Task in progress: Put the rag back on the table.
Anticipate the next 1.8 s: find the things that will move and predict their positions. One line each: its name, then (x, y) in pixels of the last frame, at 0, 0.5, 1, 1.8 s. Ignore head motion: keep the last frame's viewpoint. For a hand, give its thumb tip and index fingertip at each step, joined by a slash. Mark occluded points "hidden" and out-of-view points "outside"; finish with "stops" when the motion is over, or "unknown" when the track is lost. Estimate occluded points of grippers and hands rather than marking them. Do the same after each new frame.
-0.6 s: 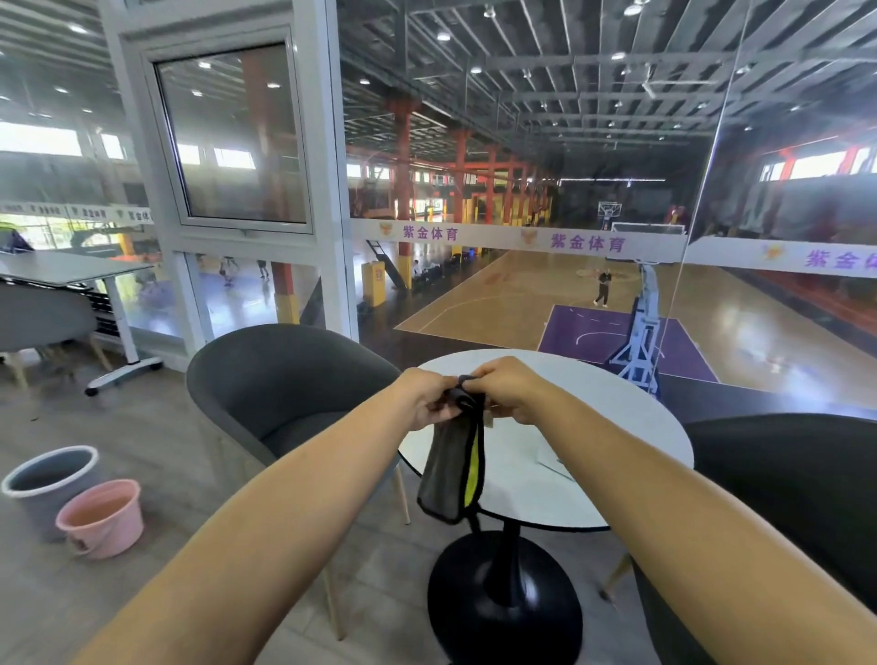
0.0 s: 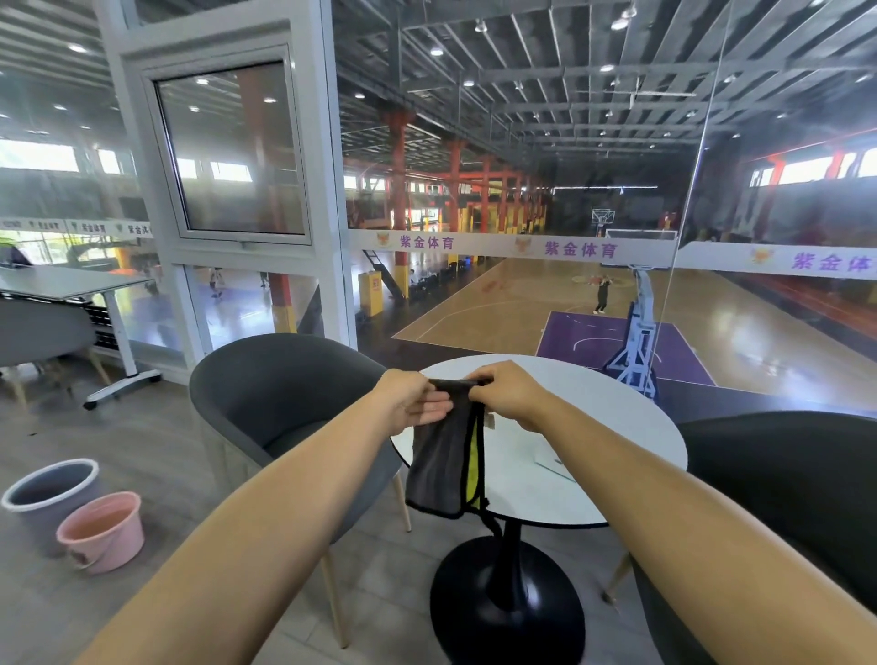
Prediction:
dark gray and yellow rag: (447, 452) (477, 462) (471, 447) (479, 459)
left hand: (429, 390)/(438, 392) (422, 438)/(422, 437) (442, 387)/(442, 375) (467, 441)/(470, 447)
right hand: (475, 393)/(461, 393) (494, 407)/(478, 405) (514, 407)/(514, 384) (516, 437)/(507, 432)

